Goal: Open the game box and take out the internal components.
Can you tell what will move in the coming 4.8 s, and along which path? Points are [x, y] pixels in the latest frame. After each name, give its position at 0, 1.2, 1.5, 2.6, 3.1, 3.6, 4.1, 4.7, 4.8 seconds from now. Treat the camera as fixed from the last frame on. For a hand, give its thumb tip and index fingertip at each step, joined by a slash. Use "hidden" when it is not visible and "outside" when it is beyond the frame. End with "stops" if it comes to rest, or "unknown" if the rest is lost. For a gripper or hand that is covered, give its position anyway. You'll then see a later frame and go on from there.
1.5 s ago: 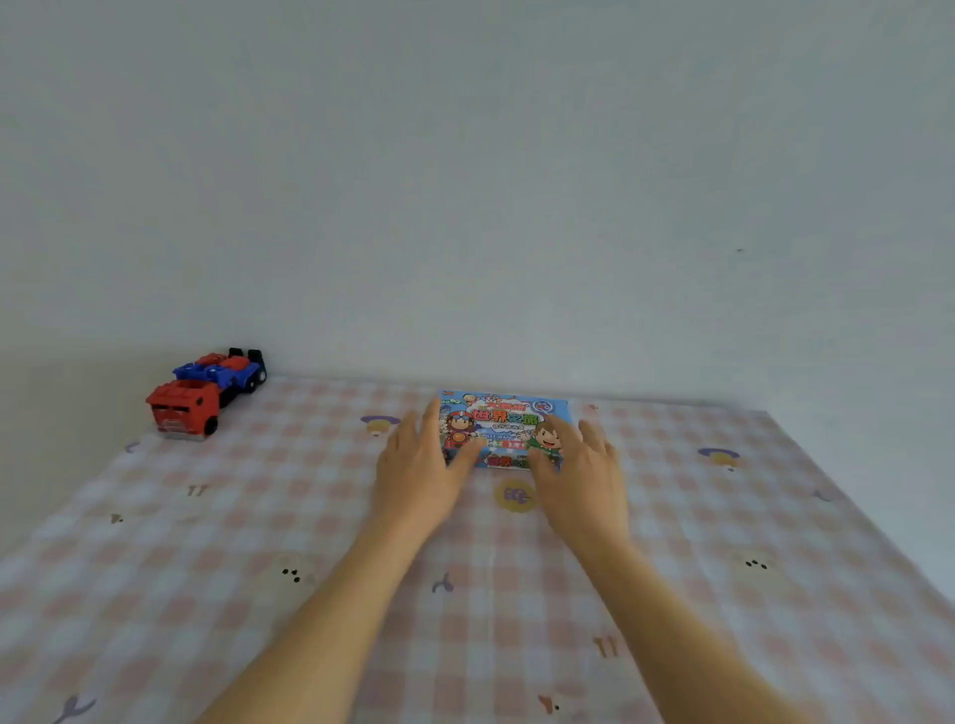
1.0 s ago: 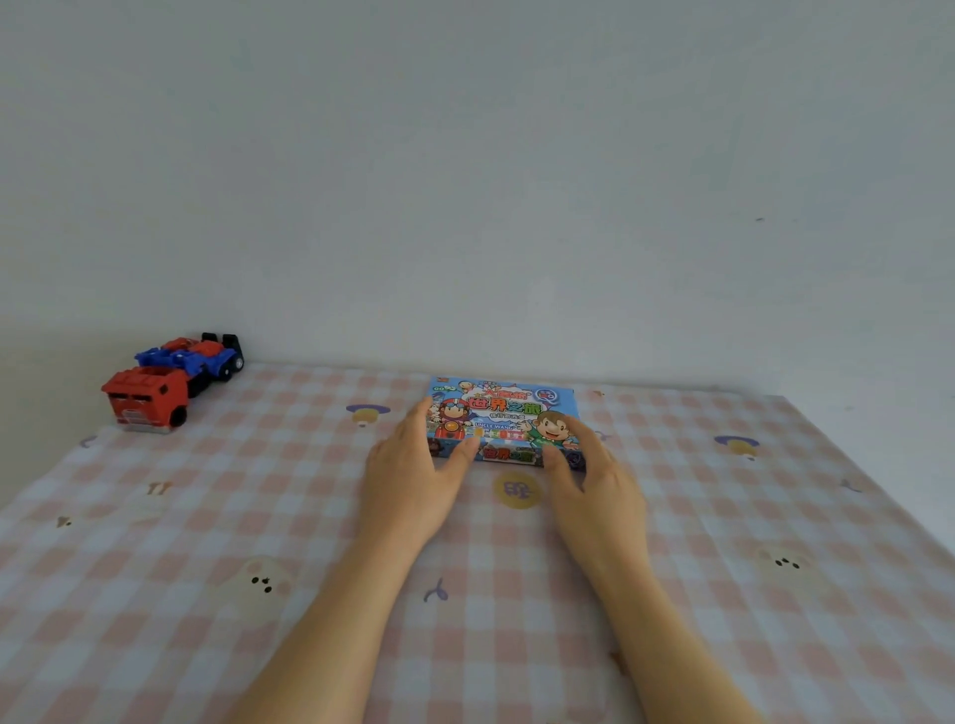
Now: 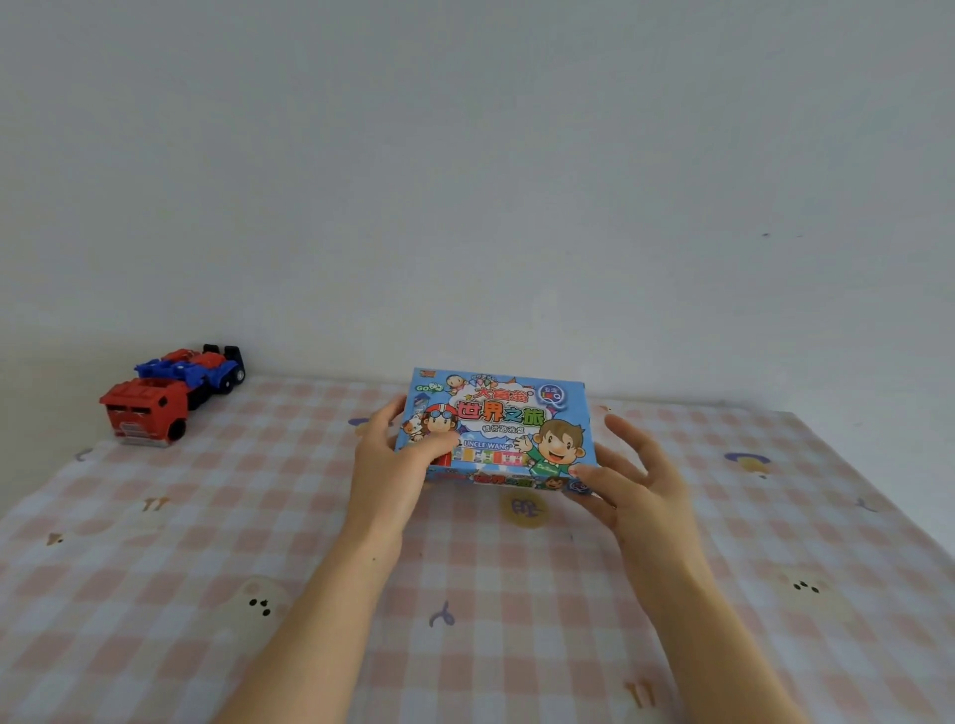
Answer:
blue cardboard game box: [497, 427] [484, 452] [485, 449] [492, 446] [494, 447] [504, 460] [498, 459] [480, 443] [474, 442]
left hand: [453, 432]/[423, 398] [411, 397]/[405, 411] [408, 396]/[405, 410] [417, 398]/[413, 404] [419, 399]/[416, 413] [427, 402]/[429, 417] [422, 401]/[428, 421] [401, 399]/[403, 411] [397, 396]/[396, 406]
right hand: [574, 472]/[597, 421] [587, 456]/[574, 423] [587, 454]/[570, 423] [592, 459]/[577, 418] [610, 455]/[596, 409] [615, 435]/[594, 417] [612, 457]/[597, 439] [587, 466]/[583, 422] [580, 474]/[569, 437]

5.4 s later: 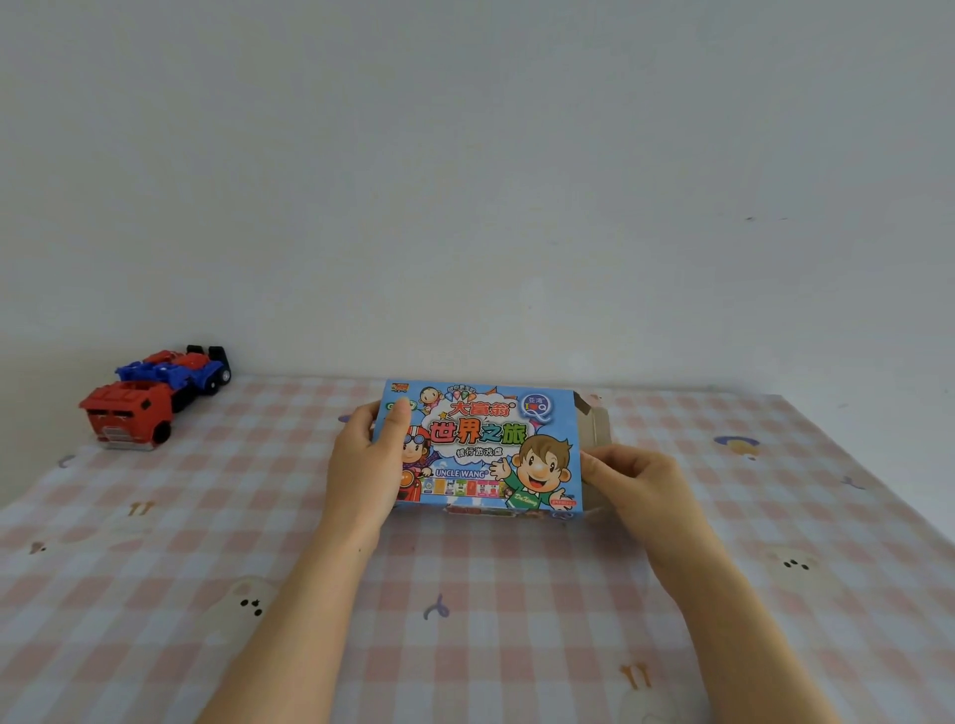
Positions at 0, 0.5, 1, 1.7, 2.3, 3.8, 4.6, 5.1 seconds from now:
blue cardboard game box: [477, 449] [480, 448] [476, 437] [466, 414] [454, 405] [343, 388] [390, 400] [418, 420]
foldable paper game board: hidden hidden [581, 435] [588, 429] [579, 421] [584, 400] [552, 446] [552, 446]
clear plastic tray of cards and game pieces: hidden [596, 463] [596, 485] [600, 480] [597, 471] [575, 434] [540, 488] [540, 488]
left hand: [401, 393]/[408, 406] [400, 398]/[409, 412] [404, 407]/[400, 392] [413, 397]/[403, 392] [416, 401]/[410, 406] [347, 391]/[347, 395] [369, 394]/[376, 401] [376, 393]/[404, 396]
right hand: [568, 449]/[562, 467] [590, 443]/[580, 448] [588, 440]/[591, 445] [615, 432]/[605, 434] [621, 428]/[611, 429] [633, 426]/[627, 414] [604, 442]/[645, 426] [565, 399]/[538, 427]

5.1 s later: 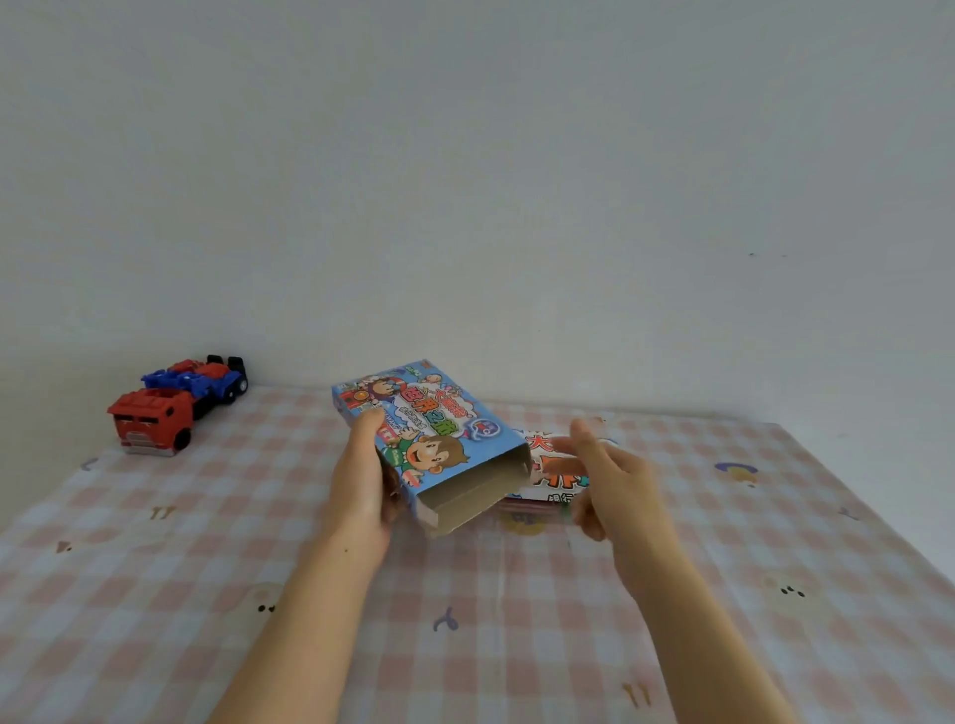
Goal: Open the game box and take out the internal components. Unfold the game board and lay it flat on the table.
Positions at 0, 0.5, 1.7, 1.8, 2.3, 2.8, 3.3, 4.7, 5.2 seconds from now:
blue cardboard game box: [428, 434] [338, 405] [244, 429] stops
foldable paper game board: [557, 467] [557, 467] [557, 467] [557, 467] [557, 467] [552, 458] [545, 448] [526, 429] [438, 420]
clear plastic tray of cards and game pieces: [545, 508] [545, 508] [545, 508] [545, 508] [545, 508] [545, 508] [545, 508] [482, 527] [336, 565]
left hand: [393, 408]/[419, 411] [239, 374]/[225, 363] [279, 419]/[285, 390] [321, 419]/[326, 393] [501, 459]/[495, 431] [502, 457]/[503, 420] [484, 437]/[477, 413] [480, 497]/[453, 444] [347, 520]/[306, 465]
right hand: [575, 420]/[548, 446] [394, 419]/[391, 416] [346, 428]/[330, 416] [385, 427]/[365, 416] [628, 464]/[619, 442] [590, 474]/[601, 462] [589, 486]/[594, 430] [574, 473]/[550, 456] [465, 470]/[453, 500]

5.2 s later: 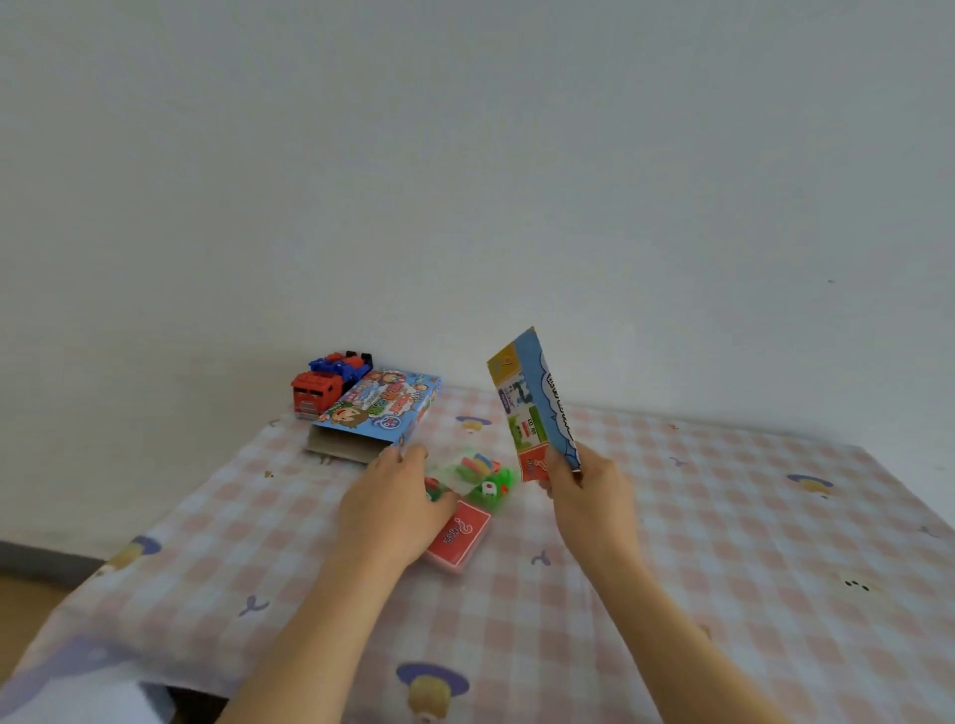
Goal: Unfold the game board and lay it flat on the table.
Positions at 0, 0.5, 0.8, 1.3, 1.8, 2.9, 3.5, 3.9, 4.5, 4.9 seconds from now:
foldable paper game board: [533, 405] [504, 429] [503, 435] [508, 429] [535, 423] [485, 429] [528, 436] [620, 457] [678, 462] [685, 475]
clear plastic tray of cards and game pieces: [455, 503] [401, 518] [388, 526] [398, 514] [437, 485] [335, 514] [328, 519] stops
left hand: [459, 476]/[427, 434] [407, 494]/[365, 465] [397, 502]/[355, 469] [407, 489]/[361, 456] [449, 465]/[405, 430] [350, 489]/[304, 459] [480, 431]/[492, 429] [596, 459]/[601, 446] [603, 449]/[614, 453] [691, 507]/[608, 437]
right hand: [553, 446]/[542, 469] [511, 473]/[516, 434] [509, 478]/[537, 418] [512, 470]/[539, 415] [538, 462]/[565, 409] [490, 473]/[517, 415] [546, 481]/[563, 424] [595, 501]/[636, 455] [739, 494]/[725, 492] [748, 487]/[742, 488]

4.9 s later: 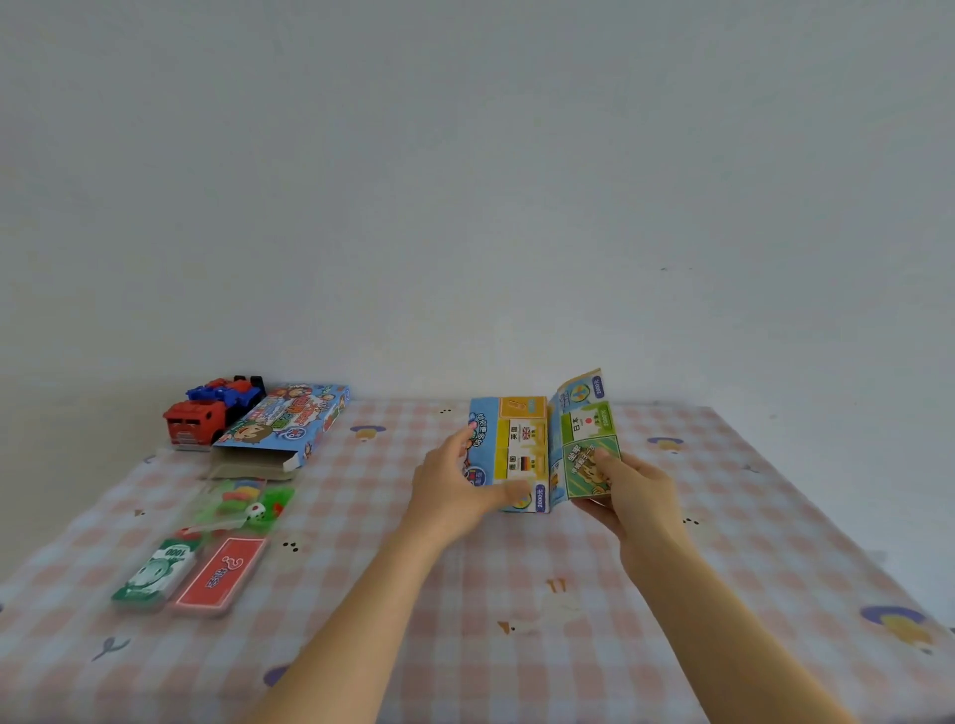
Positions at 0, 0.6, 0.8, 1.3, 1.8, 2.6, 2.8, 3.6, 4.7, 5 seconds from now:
foldable paper game board: [543, 449] [540, 453] [530, 445] [518, 450] [501, 463] [491, 437] [492, 441] [513, 410] [515, 363] [474, 373]
left hand: [542, 476]/[483, 426] [495, 461]/[499, 460] [446, 446]/[459, 445] [440, 432]/[441, 433] [481, 427]/[476, 432] [476, 397]/[494, 406] [441, 383]/[483, 393] [451, 394]/[440, 390] [399, 358]/[406, 373] [398, 377]/[402, 395]
right hand: [594, 452]/[587, 453] [605, 446]/[594, 435] [619, 464]/[609, 451] [623, 480]/[656, 446] [482, 496]/[509, 438] [499, 449]/[487, 449] [498, 439]/[477, 449] [597, 407]/[578, 424] [583, 385]/[601, 351] [551, 466]/[573, 457]

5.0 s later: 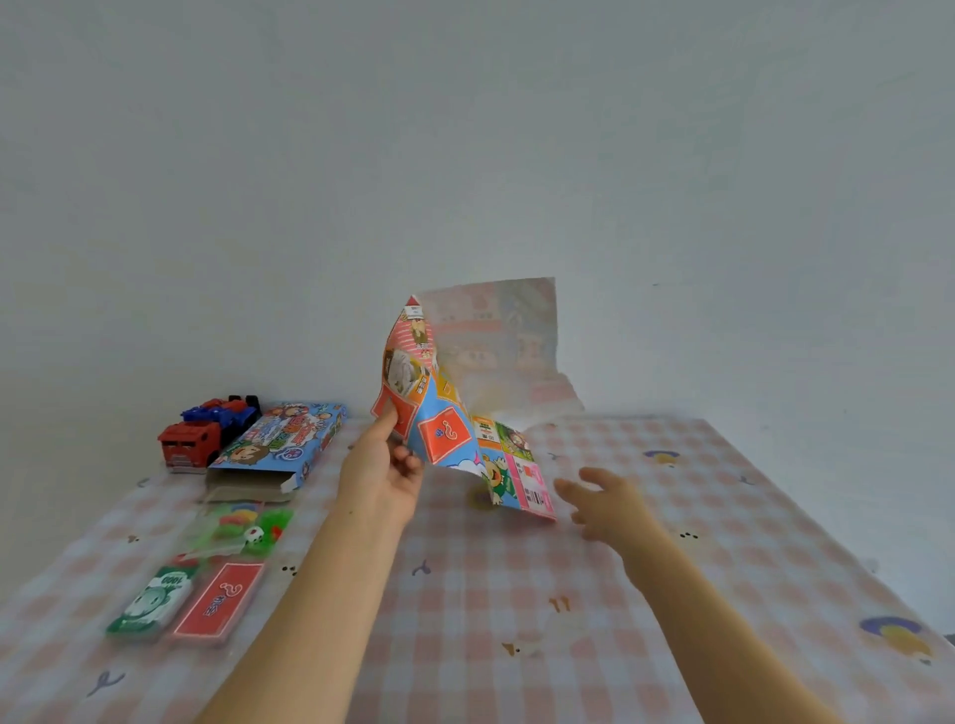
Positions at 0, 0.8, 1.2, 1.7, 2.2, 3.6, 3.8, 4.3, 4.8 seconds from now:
foldable paper game board: [475, 393] [520, 543] [529, 560] [531, 573] [512, 524] [512, 502] [522, 509] [525, 505] [507, 502]
left hand: [399, 397]/[404, 416] [380, 425]/[360, 424] [480, 528]/[464, 489] [474, 514]/[456, 480] [429, 442]/[400, 424] [562, 538]/[564, 502] [603, 549]/[572, 511] [485, 513]/[459, 467] [468, 510]/[443, 464]
right hand: [551, 483]/[572, 473] [515, 493]/[516, 454] [524, 517]/[520, 507] [491, 597]/[531, 545] [524, 491]/[515, 448] [678, 483]/[673, 455] [626, 501]/[621, 491] [575, 503]/[579, 467] [520, 506]/[535, 468]

